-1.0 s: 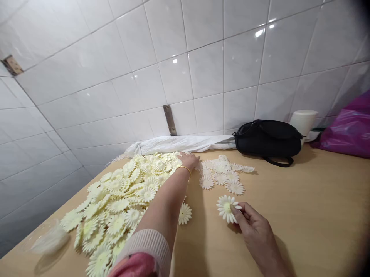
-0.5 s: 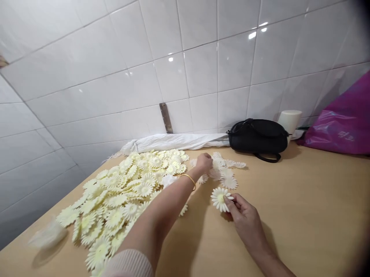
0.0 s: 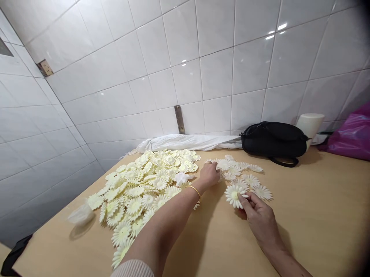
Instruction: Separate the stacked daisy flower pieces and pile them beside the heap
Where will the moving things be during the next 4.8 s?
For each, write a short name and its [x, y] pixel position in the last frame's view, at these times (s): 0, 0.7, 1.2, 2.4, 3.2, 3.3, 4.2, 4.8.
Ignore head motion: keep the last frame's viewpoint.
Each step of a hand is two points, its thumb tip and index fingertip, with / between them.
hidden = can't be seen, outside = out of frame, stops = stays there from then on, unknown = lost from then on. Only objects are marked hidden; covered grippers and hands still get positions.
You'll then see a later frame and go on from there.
pale yellow stacked daisy: [236, 195] [246, 188] [246, 188] [220, 209] [220, 212] [222, 214] [238, 196] [235, 200]
left hand: [218, 170]/[217, 166] [203, 158]/[204, 159] [223, 175]/[225, 181] [223, 204]/[219, 212] [222, 203]/[214, 214] [223, 203]/[212, 215] [216, 197]/[210, 211] [220, 200]/[216, 216]
right hand: [240, 195]/[240, 201] [252, 190]/[251, 191] [249, 190]/[251, 197] [225, 205]/[228, 218] [224, 213]/[221, 213] [225, 214]/[224, 218] [238, 199]/[240, 209] [235, 202]/[238, 212]

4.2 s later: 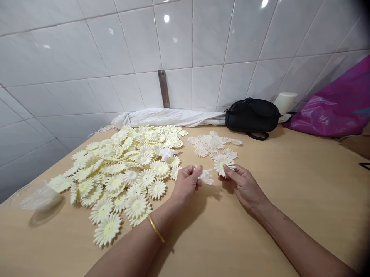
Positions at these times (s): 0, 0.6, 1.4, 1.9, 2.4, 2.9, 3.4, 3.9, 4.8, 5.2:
pale yellow stacked daisy: [224, 164] [221, 167] [221, 167] [210, 176] [209, 182] [205, 182] [205, 177] [210, 179] [208, 182] [207, 179]
thin white daisy layer: [206, 177] [207, 178] [195, 167] [189, 161] stops
thin white daisy layer: hidden hidden hidden hidden hidden [218, 169] [228, 162] [228, 162] [228, 162] hidden
left hand: [204, 166]/[197, 180] [208, 168]/[203, 182] [207, 174]/[202, 172] [214, 177]/[210, 186] [215, 173]/[211, 186] [209, 171]/[209, 175] [212, 176]/[208, 181] [216, 176]/[213, 184] [213, 173]/[212, 187] [207, 169]/[207, 180]
right hand: [224, 166]/[224, 174] [221, 169]/[223, 177] [222, 167]/[224, 174] [212, 177]/[215, 186] [217, 175]/[216, 178] [222, 170]/[222, 173] [222, 170]/[219, 170] [216, 175]/[214, 185] [213, 176]/[212, 182] [229, 165]/[228, 163]

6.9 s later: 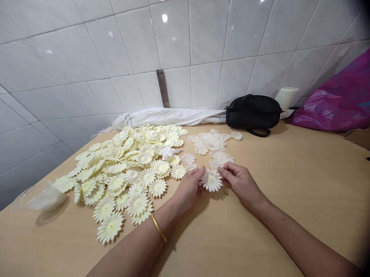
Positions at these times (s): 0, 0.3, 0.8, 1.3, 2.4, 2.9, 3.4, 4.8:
pale yellow stacked daisy: [212, 180] [222, 202] [215, 188] [210, 179] [211, 181] [208, 178] [209, 179] hidden
thin white daisy layer: [216, 165] [221, 159] [229, 162] [240, 167] stops
left hand: [207, 167]/[209, 176] [214, 180]/[210, 179] [216, 190]/[214, 190] [220, 182]/[204, 184] [212, 172]/[208, 185] [213, 173]/[208, 180] [216, 175]/[212, 188] [197, 175]/[200, 170]
right hand: [218, 169]/[222, 178] [224, 165]/[224, 166] [222, 165]/[220, 172] [212, 179]/[217, 187] [219, 167]/[211, 174] [232, 159]/[230, 159] [215, 173]/[219, 184] [214, 179]/[210, 169]

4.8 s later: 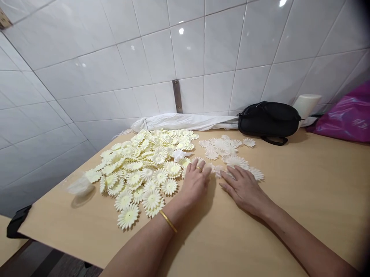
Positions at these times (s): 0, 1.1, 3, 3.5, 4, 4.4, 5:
pale yellow stacked daisy: hidden [218, 186] [223, 179] [224, 176] [225, 177] [220, 180] [220, 182]
left hand: [207, 178]/[210, 174] [221, 187]/[217, 186] unknown
right hand: [224, 184]/[220, 174] [229, 173]/[223, 171] [230, 178]/[232, 186] [229, 172]/[230, 181] [230, 171]/[232, 181] [224, 177]/[227, 186] [218, 182]/[220, 186]

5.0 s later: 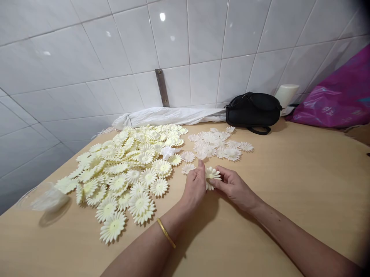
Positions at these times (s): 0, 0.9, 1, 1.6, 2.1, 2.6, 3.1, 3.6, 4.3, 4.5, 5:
pale yellow stacked daisy: [212, 177] [213, 172] [213, 172] [195, 182] [199, 177] [202, 174] [202, 181] [206, 179] [214, 177] [212, 179] [210, 177]
left hand: [205, 159]/[209, 182] [219, 171]/[212, 182] [217, 170]/[213, 180] [183, 154]/[192, 176] [204, 172]/[199, 166] [190, 159]/[205, 166] [207, 167]/[207, 173] [194, 159]/[211, 170] [220, 185]/[220, 175] [219, 179]/[217, 177] [210, 166]/[212, 175]
right hand: [210, 178]/[212, 181] [219, 173]/[228, 185] [220, 171]/[230, 182] [220, 174]/[220, 167] [215, 180]/[211, 175] [219, 176]/[213, 171] [219, 172]/[220, 180] [208, 182]/[211, 171] [214, 173]/[214, 175] [216, 168]/[218, 180] [214, 174]/[213, 173]

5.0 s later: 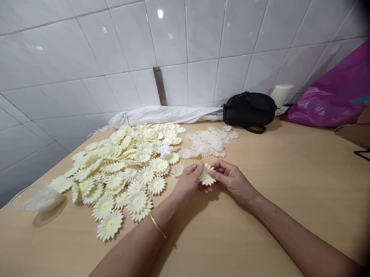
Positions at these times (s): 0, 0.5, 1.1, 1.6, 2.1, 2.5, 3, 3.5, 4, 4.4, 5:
pale yellow stacked daisy: [207, 175] [206, 168] [211, 172] [217, 170] [207, 167] [205, 168] [206, 174] [229, 154] [221, 156] [207, 167] [208, 171]
left hand: [208, 164]/[209, 172] [208, 172]/[207, 171] [210, 173]/[207, 171] [217, 176]/[214, 180] [207, 168]/[203, 167] [210, 167]/[209, 174] [207, 164]/[208, 179] [211, 174]/[201, 177] [211, 171]/[205, 166] [210, 167]/[210, 174] [214, 169]/[206, 178]
right hand: [211, 171]/[210, 171] [215, 165]/[216, 162] [209, 174]/[212, 179] [215, 165]/[219, 177] [212, 168]/[214, 176] [214, 167]/[214, 175] [212, 169]/[208, 166] [231, 153]/[233, 151] [226, 157]/[226, 153] [216, 170]/[214, 161] [213, 170]/[207, 168]

